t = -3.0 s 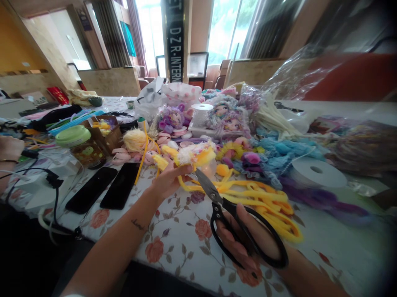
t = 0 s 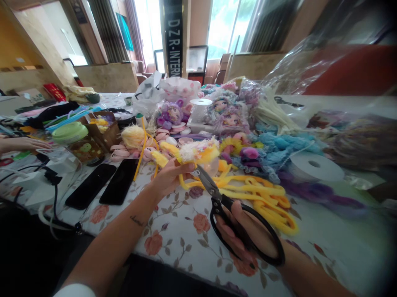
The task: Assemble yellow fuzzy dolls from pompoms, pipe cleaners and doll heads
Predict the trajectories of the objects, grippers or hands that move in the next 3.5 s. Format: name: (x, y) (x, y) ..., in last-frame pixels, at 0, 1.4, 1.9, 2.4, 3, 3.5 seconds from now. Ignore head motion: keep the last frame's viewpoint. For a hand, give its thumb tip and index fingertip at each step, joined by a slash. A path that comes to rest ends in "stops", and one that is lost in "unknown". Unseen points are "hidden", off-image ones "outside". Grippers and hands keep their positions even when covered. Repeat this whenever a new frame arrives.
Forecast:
black-handled scissors: (223, 205) hidden hidden (222, 208) (223, 205) (209, 217)
doll head with yellow fuzzy trim: (201, 155) (200, 155) (201, 155) (201, 155) (200, 155) (188, 148)
left hand: (195, 165)/(197, 162) (196, 167)/(196, 163) (197, 167)/(199, 157) (197, 168)/(195, 170) (197, 165)/(199, 155) (183, 153)/(183, 143)

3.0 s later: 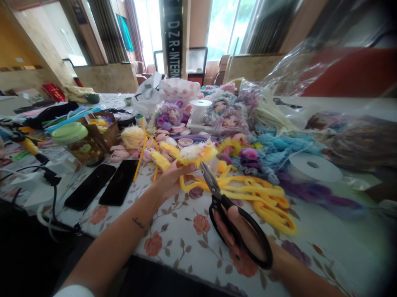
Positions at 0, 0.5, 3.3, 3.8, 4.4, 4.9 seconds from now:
black-handled scissors: (222, 205) (208, 218) (200, 220) stops
doll head with yellow fuzzy trim: (199, 156) (188, 148) (203, 162) (205, 163) stops
white hot glue gun: hidden hidden (271, 248) (257, 237) stops
long yellow fuzzy pipe cleaner: (252, 194) (250, 193) (269, 201) stops
left hand: (196, 166)/(198, 156) (183, 153)/(183, 144) (195, 179)/(196, 154) (196, 182)/(198, 157) (197, 183)/(198, 159) (198, 183)/(203, 160)
right hand: (225, 204)/(223, 236) (212, 230)/(221, 230) (248, 251)/(238, 257) (225, 230)/(213, 239) (227, 232)/(218, 244) (226, 232)/(219, 245)

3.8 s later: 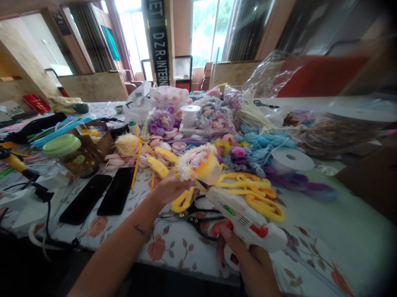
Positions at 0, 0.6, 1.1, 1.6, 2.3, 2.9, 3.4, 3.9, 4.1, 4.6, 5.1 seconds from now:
doll head with yellow fuzzy trim: (200, 164) (200, 166) (200, 166) (199, 164) (191, 159) (196, 165) (200, 169) stops
white hot glue gun: (247, 221) (248, 222) (248, 223) (248, 222) outside outside stops
left hand: (193, 182)/(192, 159) (193, 183)/(193, 161) (195, 183)/(197, 162) (195, 180)/(197, 166) (188, 168)/(187, 166) (192, 174)/(195, 167) (196, 178)/(201, 168) (198, 179)/(202, 167) stops
right hand: (223, 224)/(213, 234) (224, 225)/(218, 238) (223, 226)/(219, 239) (223, 225)/(215, 230) (373, 209)/(395, 231) (288, 194)/(288, 186) (212, 174)/(213, 156) (213, 177)/(208, 169) stops

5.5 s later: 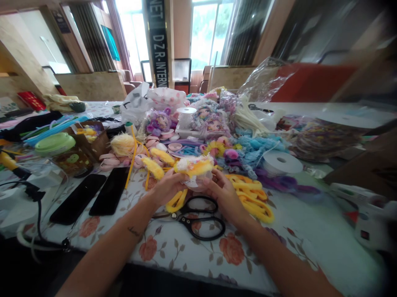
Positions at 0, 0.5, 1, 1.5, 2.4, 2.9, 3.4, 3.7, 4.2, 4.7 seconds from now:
doll head with yellow fuzzy trim: (195, 172) (195, 171) (195, 172) (195, 172) (196, 172) (189, 163) (188, 164) (187, 162) (179, 158) (190, 164)
left hand: (190, 176)/(196, 168) (191, 176)/(196, 165) (191, 177)/(196, 166) (192, 177)/(196, 166) (196, 178)/(200, 170) (199, 178)/(193, 160) (200, 181)/(182, 158) (197, 175)/(186, 159) (182, 163)/(180, 153) (201, 181)/(188, 160)
right hand: (204, 178)/(203, 169) (204, 178)/(203, 169) (203, 180)/(202, 170) (204, 179)/(203, 168) (204, 178)/(204, 169) (206, 180)/(204, 178) (204, 185)/(198, 185) (213, 179)/(210, 182) (204, 222)/(192, 212) (203, 184)/(199, 185)

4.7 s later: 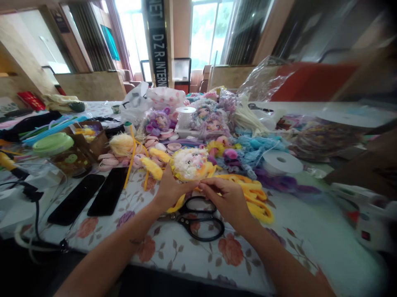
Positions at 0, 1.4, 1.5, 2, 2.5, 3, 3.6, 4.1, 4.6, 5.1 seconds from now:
doll head with yellow fuzzy trim: (189, 164) (190, 166) (192, 169) (198, 173) (196, 172) (194, 176) (193, 179) (192, 178) (193, 177) (198, 175)
left hand: (200, 181)/(187, 160) (188, 173)/(192, 162) (192, 178)/(197, 167) (193, 179)/(198, 168) (189, 178)/(196, 168) (199, 186)/(194, 162) (198, 186)/(192, 164) (193, 181)/(190, 169) (176, 168)/(183, 163) (187, 173)/(189, 165)
right hand: (202, 185)/(198, 185) (211, 177)/(214, 162) (206, 180)/(210, 161) (197, 188)/(200, 164) (195, 188)/(199, 166) (189, 194)/(195, 174) (187, 196)/(198, 175) (189, 196)/(201, 170) (189, 192)/(198, 174) (194, 187)/(197, 176)

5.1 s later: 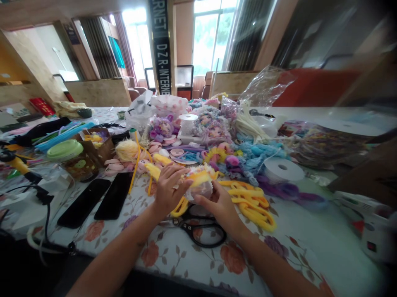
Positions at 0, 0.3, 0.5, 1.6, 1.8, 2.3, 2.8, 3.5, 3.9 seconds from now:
doll head with yellow fuzzy trim: (200, 182) (220, 169) (232, 161) (206, 169) stops
black smartphone: (115, 196) (115, 196) (115, 196) (99, 189) (114, 172) (191, 182) stops
left hand: (189, 180)/(191, 172) (154, 160)/(161, 162) (151, 156)/(156, 163) (103, 185)/(98, 184) (116, 174)/(116, 161) (177, 171)/(187, 168) (177, 177)/(186, 174) (173, 176)/(179, 173) (175, 176)/(182, 173)

